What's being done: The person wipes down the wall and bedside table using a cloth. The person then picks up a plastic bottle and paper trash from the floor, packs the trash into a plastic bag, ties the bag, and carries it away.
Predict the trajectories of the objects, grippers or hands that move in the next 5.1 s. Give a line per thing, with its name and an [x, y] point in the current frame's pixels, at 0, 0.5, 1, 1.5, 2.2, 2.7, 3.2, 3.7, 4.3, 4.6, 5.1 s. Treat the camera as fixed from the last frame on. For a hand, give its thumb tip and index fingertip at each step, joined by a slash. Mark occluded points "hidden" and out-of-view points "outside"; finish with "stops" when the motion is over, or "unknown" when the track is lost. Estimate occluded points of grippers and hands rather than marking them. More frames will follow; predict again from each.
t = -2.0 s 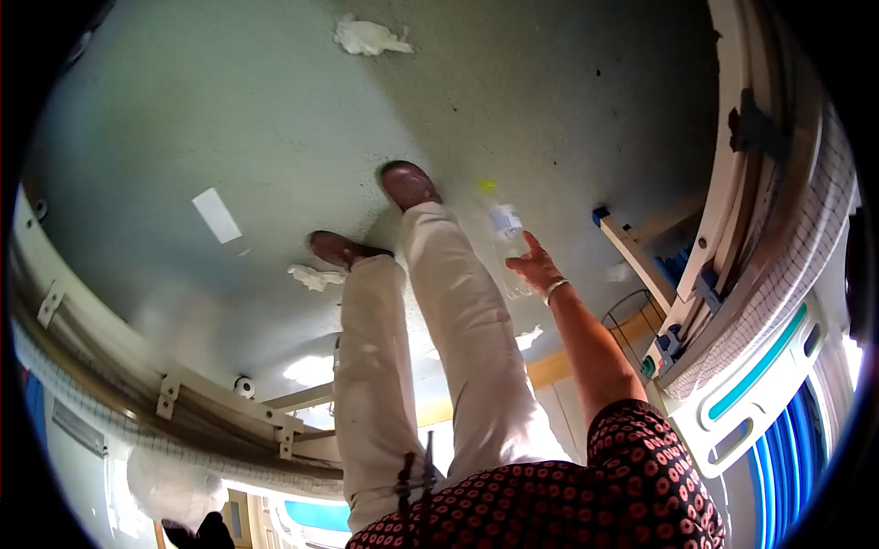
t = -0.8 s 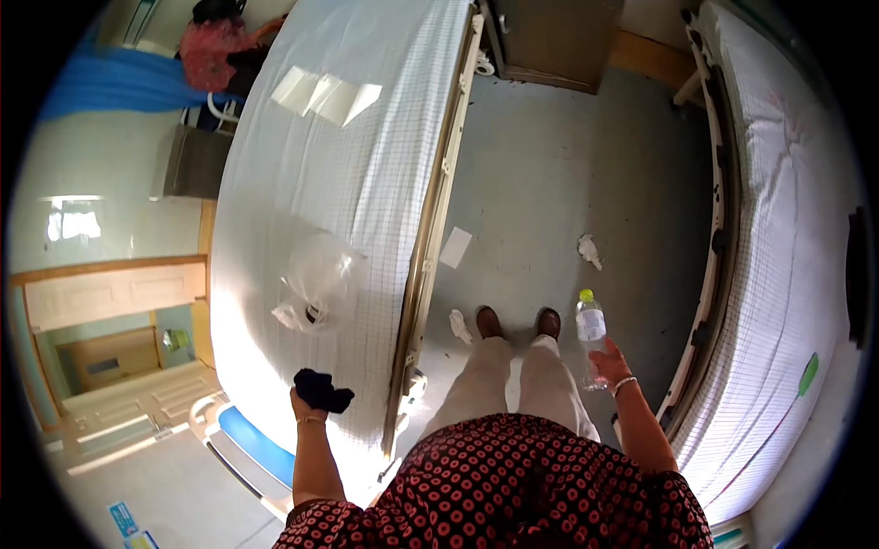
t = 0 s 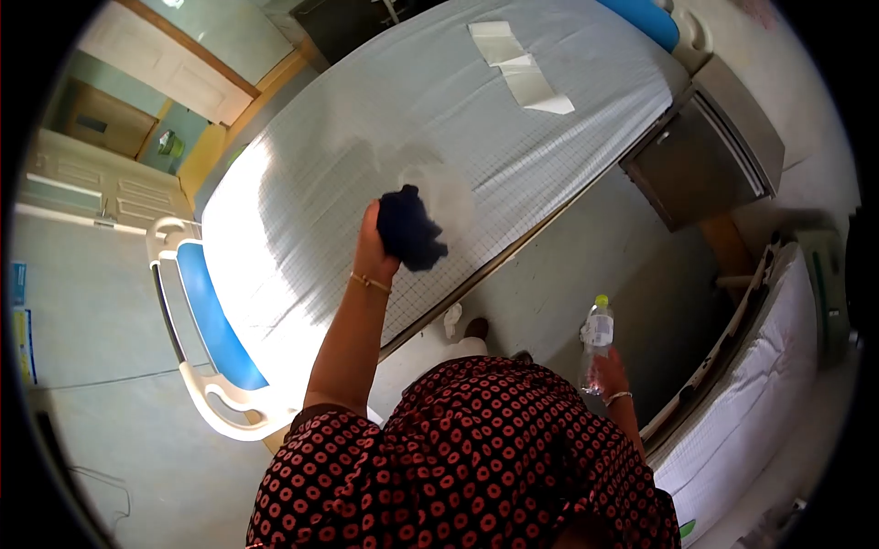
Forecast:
clear plastic bottle: [597, 343] [603, 358] [622, 343] [690, 319] [738, 305] [761, 264] [774, 282] [771, 265] [766, 261] [769, 273] [761, 284]
green bottle cap: [602, 301] [610, 320] [637, 304] [702, 289] [747, 287] [765, 247] [777, 262] [772, 245] [766, 241] [771, 255] [762, 264]
dark blue cloth: [409, 229] [381, 288] [490, 283] [597, 238] [689, 127] [697, 111] [720, 143] [722, 156] [744, 195] [723, 172] [736, 180]
left hand: [372, 201]/[398, 195] [357, 268]/[372, 264] [479, 252]/[504, 260] [594, 206]/[604, 214] [691, 109]/[685, 113] [704, 102]/[689, 101] [735, 159]/[728, 153] [715, 134]/[714, 135] [746, 183]/[741, 182] [721, 152]/[717, 153] [752, 184]/[741, 179]
right hand: [596, 359]/[600, 347] [601, 369]/[602, 362] [620, 356]/[620, 351] [692, 328]/[685, 324] [741, 308]/[734, 306] [768, 268]/[757, 269] [778, 287]/[772, 287] [776, 269]/[768, 270] [771, 265]/[763, 267] [774, 275]/[766, 277] [766, 288]/[758, 289]

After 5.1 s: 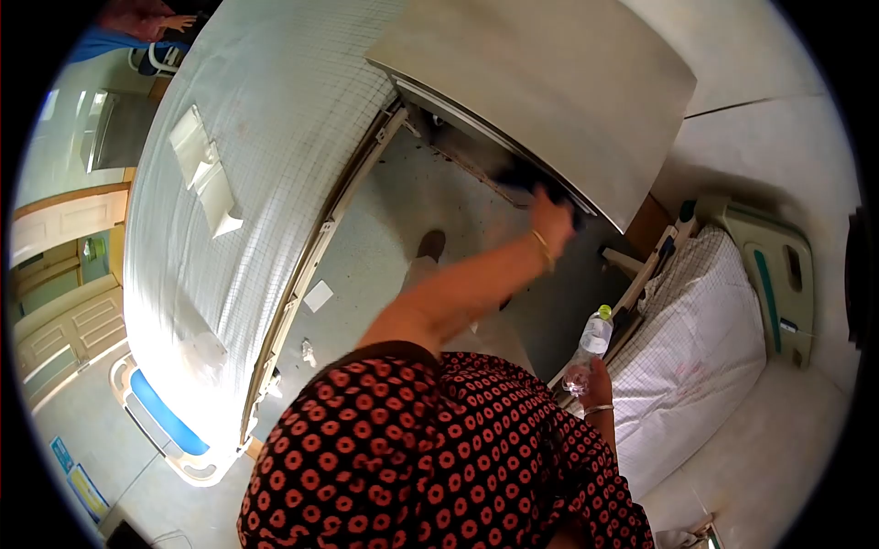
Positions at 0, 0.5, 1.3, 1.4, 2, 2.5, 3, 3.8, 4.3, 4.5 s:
clear plastic bottle: [589, 350] [589, 355] [574, 337] [572, 340] [525, 362] [539, 363] [476, 345] [332, 417] [283, 399] [279, 370]
green bottle cap: [604, 312] [605, 321] [587, 299] [587, 304] [547, 328] [560, 321] [472, 289] [358, 411] [302, 394] [288, 355]
dark blue cloth: [536, 185] [449, 126] [542, 163] [508, 130] [551, 82] [514, 53] stops
left hand: [563, 200]/[545, 184] [440, 104]/[438, 95] [546, 136]/[533, 124] [493, 82]/[474, 67] [573, 80]/[567, 67] [493, 119]/[491, 110] [478, 365]/[478, 344] [335, 426]/[324, 400] [295, 403]/[282, 380] [293, 383]/[279, 355]
right hand: [594, 359]/[582, 355] [593, 364]/[580, 364] [579, 345]/[571, 342] [576, 348]/[567, 347] [526, 371]/[523, 363] [536, 380]/[537, 367] [472, 394]/[499, 350] [344, 424]/[357, 411] [286, 412]/[295, 400] [285, 370]/[293, 361]

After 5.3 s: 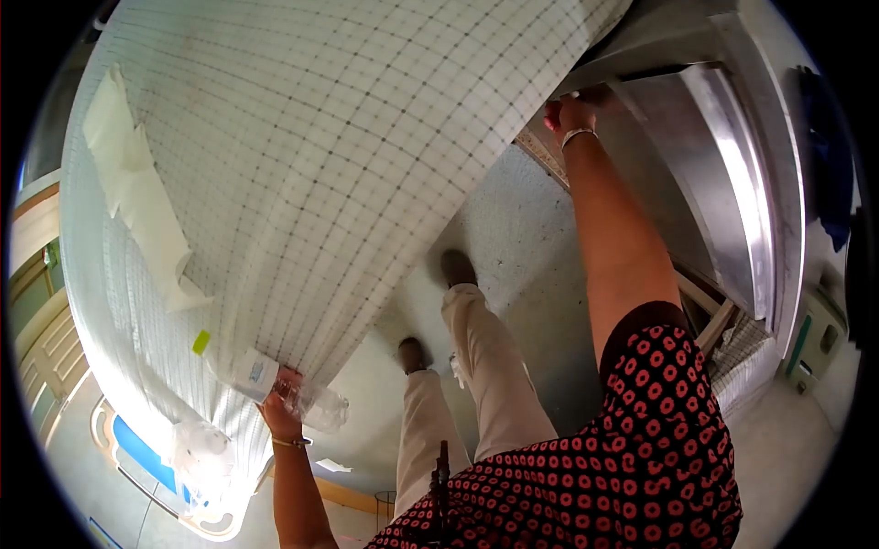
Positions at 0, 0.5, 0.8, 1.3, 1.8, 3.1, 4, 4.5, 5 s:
clear plastic bottle: [268, 380] [269, 379] [270, 382] [269, 379] [272, 381] outside [467, 512] [607, 443] [432, 433]
green bottle cap: [200, 342] [201, 339] [199, 343] [198, 340] [198, 340] hidden [610, 534] hidden hidden
steel cabinet door: [639, 178] [585, 241] [581, 252] [616, 185] [603, 180] stops
left hand: [265, 386]/[286, 378] [263, 394]/[283, 373] [257, 397]/[281, 369] [259, 392]/[277, 364] [269, 383]/[281, 377] outside [468, 528]/[466, 502] [591, 459]/[590, 442] [446, 451]/[414, 436]
right hand: [564, 90]/[555, 96] [502, 236]/[496, 239] [498, 266]/[496, 267] [525, 142]/[520, 151] [502, 277]/[506, 272] outside/[407, 547] [603, 536]/[610, 532] [582, 515]/[585, 508] [585, 503]/[588, 494]

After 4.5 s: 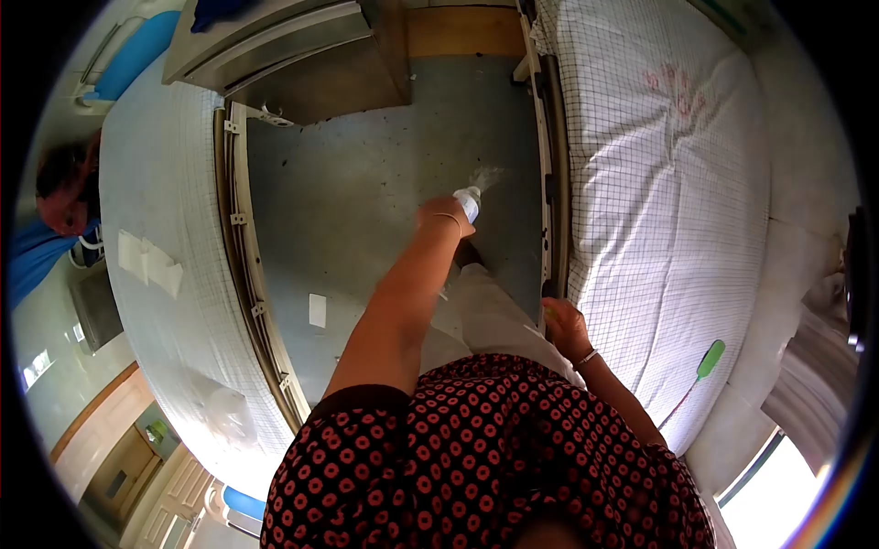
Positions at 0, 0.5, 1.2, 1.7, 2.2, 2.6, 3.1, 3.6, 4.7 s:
clear plastic bottle: [467, 205] [298, 285] [298, 398] [350, 469] [224, 409] [209, 396] [187, 376] [186, 362] [176, 465]
green bottle cap: hidden hidden [397, 311] [285, 352] [201, 381] [170, 370] [178, 349] [186, 331] [165, 457]
left hand: [463, 231]/[445, 217] [314, 294]/[300, 300] [308, 404]/[304, 404] [351, 473]/[346, 467] [245, 428]/[218, 412] [215, 419]/[210, 388] [199, 391]/[181, 378] [187, 383]/[174, 375] [193, 460]/[190, 456]
right hand: [548, 316]/[546, 304] [529, 293]/[526, 280] [391, 314]/[392, 300] [305, 328]/[307, 310] [205, 385]/[197, 375] [173, 370]/[166, 370] [175, 330]/[187, 324] [178, 328]/[187, 332] [171, 459]/[164, 458]

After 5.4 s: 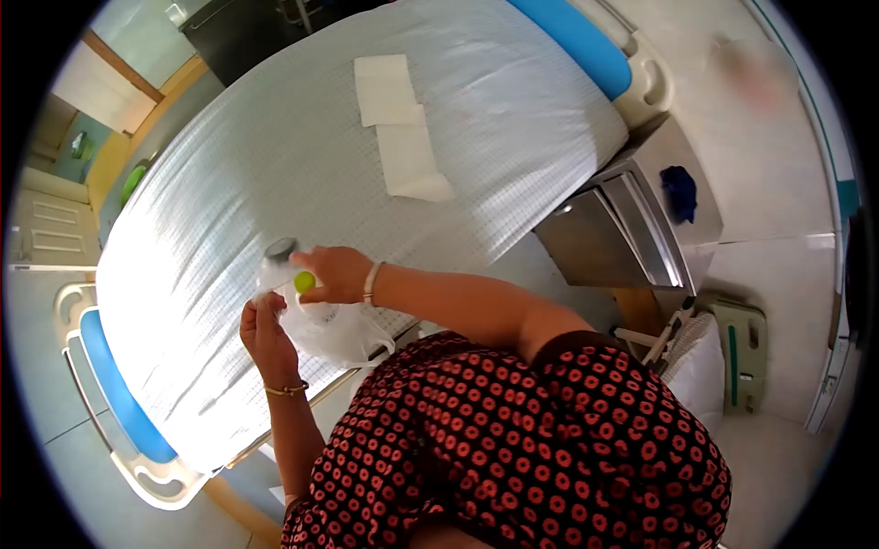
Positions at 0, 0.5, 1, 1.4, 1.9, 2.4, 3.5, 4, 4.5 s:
clear plastic bottle: [310, 302] [359, 279] [361, 271] [358, 262] [356, 264] [360, 268] [362, 264] [366, 255] [359, 247]
green bottle cap: [304, 283] [353, 268] [359, 267] [359, 261] [357, 262] [362, 265] [368, 256] [376, 239] [379, 207]
translucent plastic bag: [324, 313] [352, 277] [348, 258] [346, 251] [342, 253] [344, 255] [348, 261] [357, 255] [355, 262]
long white paper towel: [401, 128] [396, 124] [385, 101] [385, 99] [412, 179] [403, 177] [415, 187] [409, 179] [425, 228]
left hand: [262, 299]/[274, 301] [307, 285]/[314, 288] [312, 292]/[319, 292] [317, 286]/[321, 285] [310, 288]/[315, 285] [314, 290]/[319, 287] [326, 276]/[333, 273] [339, 266]/[335, 266] [337, 224]/[333, 220]
right hand: [307, 292]/[305, 261] [433, 202]/[429, 178] [410, 82]/[410, 70] [401, 128]/[396, 110] [429, 195]/[420, 195] [411, 147]/[409, 143] [429, 180]/[422, 174] [438, 174]/[420, 164] [454, 207]/[435, 198]

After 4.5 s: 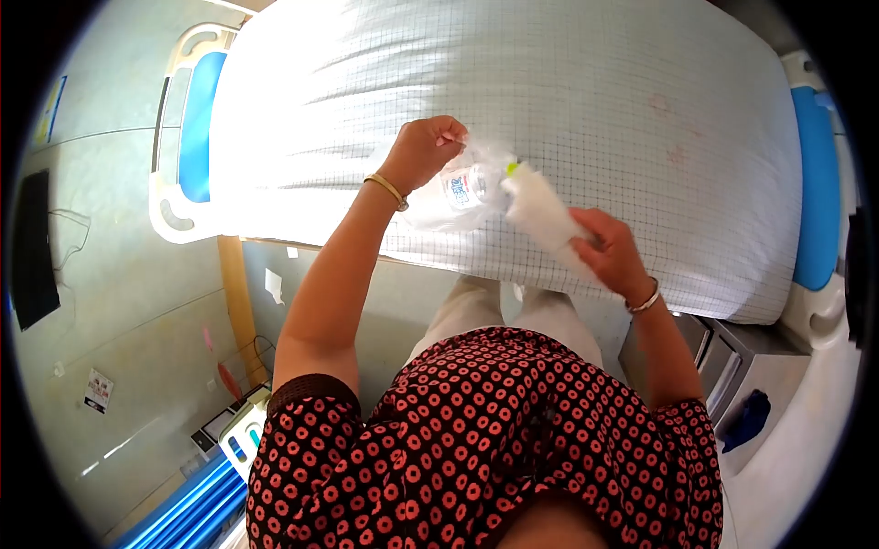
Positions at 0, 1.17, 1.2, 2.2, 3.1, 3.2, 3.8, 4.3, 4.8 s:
clear plastic bottle: [463, 187] [436, 198] [435, 198] [455, 193] hidden hidden hidden hidden hidden
green bottle cap: [514, 167] hidden hidden [506, 194] [509, 177] [500, 163] [521, 161] [526, 161] [531, 161]
translucent plastic bag: [456, 189] [407, 185] [407, 188] [436, 176] [420, 182] [415, 177] [434, 161] [429, 168] [453, 162]
long white paper towel: [547, 217] [455, 160] [455, 162] [450, 160] hidden hidden hidden hidden hidden
left hand: [460, 149]/[461, 141] [367, 192]/[380, 193] [367, 193]/[380, 193] [349, 185]/[360, 171] [416, 177]/[419, 153] [405, 167]/[409, 145] [447, 198]/[435, 166] [462, 175]/[459, 179] [472, 168]/[470, 163]
right hand: [578, 238]/[571, 211] [465, 151]/[470, 153] [465, 152]/[469, 153] [534, 157]/[540, 156] [437, 163]/[437, 141] [426, 168]/[427, 147] [439, 165]/[439, 155] [449, 172]/[449, 172] [447, 176]/[446, 170]

